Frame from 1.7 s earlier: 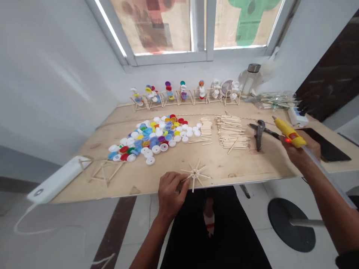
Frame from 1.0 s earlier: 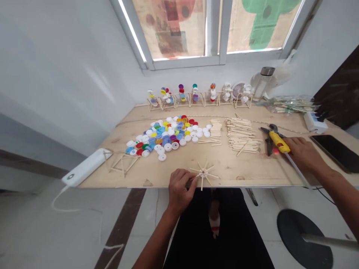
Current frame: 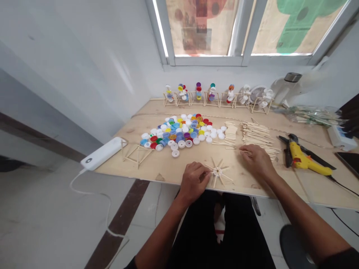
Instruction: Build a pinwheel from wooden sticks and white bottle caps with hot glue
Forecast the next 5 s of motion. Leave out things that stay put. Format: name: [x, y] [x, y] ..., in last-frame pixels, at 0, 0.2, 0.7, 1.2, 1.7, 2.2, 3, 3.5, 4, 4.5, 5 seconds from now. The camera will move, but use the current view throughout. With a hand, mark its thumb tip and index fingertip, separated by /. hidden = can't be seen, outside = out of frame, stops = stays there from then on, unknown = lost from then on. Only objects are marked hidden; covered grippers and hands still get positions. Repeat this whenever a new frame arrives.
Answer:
right hand: [243, 153]/[239, 151] [237, 150]/[235, 150] [236, 149]/[236, 151] [267, 145]/[266, 145] [266, 152]/[261, 149] [264, 152]/[263, 154] [265, 142]/[264, 142] [261, 141]/[259, 142] [261, 141]/[260, 144] [238, 140]/[236, 140] [234, 140]/[234, 142]

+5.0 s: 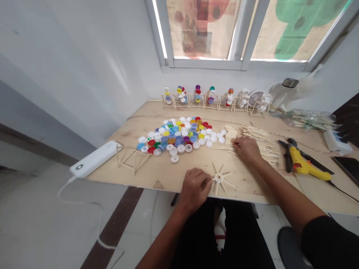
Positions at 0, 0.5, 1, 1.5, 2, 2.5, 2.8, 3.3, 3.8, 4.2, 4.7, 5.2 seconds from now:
white bottle cap with hole: [175, 158] [175, 158] [175, 158] [176, 158] [197, 168] [223, 183] [229, 188] [233, 179] [228, 173] [222, 176] stops
left hand: [210, 181]/[211, 184] [211, 181]/[211, 184] [204, 177]/[205, 180] [178, 162]/[174, 154] [198, 171]/[196, 159] [224, 188]/[227, 170] [229, 192]/[234, 177] [221, 192]/[221, 178] [211, 182]/[213, 181] stops
right hand: [235, 145]/[234, 146] [234, 144]/[235, 146] [234, 158]/[233, 158] [235, 164]/[234, 163] [237, 164]/[234, 163] [230, 191]/[225, 184] [230, 192]/[226, 184] [234, 184]/[233, 179] [229, 179]/[225, 171] [223, 180]/[221, 173] stops

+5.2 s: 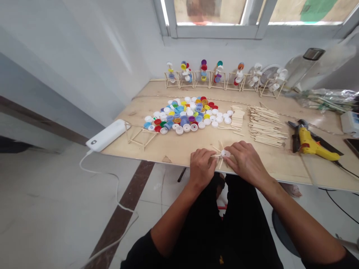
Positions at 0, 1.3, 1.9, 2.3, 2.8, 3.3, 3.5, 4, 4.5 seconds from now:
wooden stick pinwheel with white hub: [222, 155] [222, 158] [222, 160] [221, 163] [215, 165] stops
white bottle cap with hole: [225, 153] [227, 158] [226, 159] [226, 162] [222, 166] stops
left hand: [215, 159]/[216, 156] [223, 163]/[222, 155] [223, 165]/[222, 158] [221, 169]/[221, 161] [217, 171]/[216, 161] [216, 171]/[214, 161] [216, 171]/[214, 161] [215, 169]/[214, 160] [218, 172]/[217, 161]
right hand: [225, 156]/[225, 153] [228, 161]/[225, 156] [228, 163]/[225, 158] [226, 167]/[226, 160] [222, 171]/[222, 165] [220, 171]/[220, 166] [220, 171]/[220, 165] [221, 172]/[221, 165] [222, 168]/[220, 163]

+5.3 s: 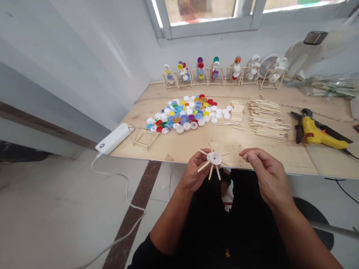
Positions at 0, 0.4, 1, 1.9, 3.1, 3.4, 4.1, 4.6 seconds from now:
wooden stick pinwheel with white hub: [213, 158] [218, 165] [221, 166] [223, 161] [216, 156] [212, 152] [206, 148] [210, 151]
white bottle cap with hole: [216, 158] [221, 168] [224, 169] [223, 165] [215, 156] [211, 152] [206, 150] [211, 153]
left hand: [213, 163]/[211, 153] [216, 170]/[215, 159] [216, 167]/[218, 159] [221, 171]/[222, 159] [216, 157]/[214, 153] [211, 154]/[210, 151] [207, 151]/[203, 148] [213, 155]/[208, 151]
right hand: [249, 154]/[243, 157] [231, 165]/[226, 159] [227, 169]/[226, 166] [227, 167]/[229, 166] [230, 167]/[224, 172] [239, 172]/[231, 176] [257, 161]/[255, 149] [231, 161]/[227, 151]

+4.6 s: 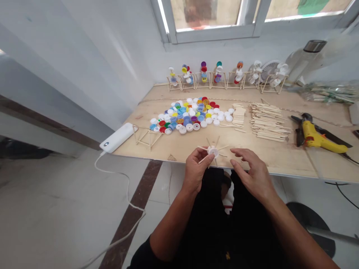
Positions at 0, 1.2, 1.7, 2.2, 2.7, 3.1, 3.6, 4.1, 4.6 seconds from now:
wooden stick pinwheel with white hub: [213, 152] [224, 155] [219, 155] [215, 149] stops
white bottle cap with hole: [214, 153] [228, 155] [223, 154] [219, 148] stops
left hand: [215, 155]/[211, 151] [218, 164]/[220, 151] [219, 155]/[222, 149] [216, 148]/[216, 146] stops
right hand: [233, 161]/[229, 152] [228, 161]/[229, 155] [223, 161]/[223, 152] [267, 143]/[264, 140] [274, 140]/[273, 141] stops

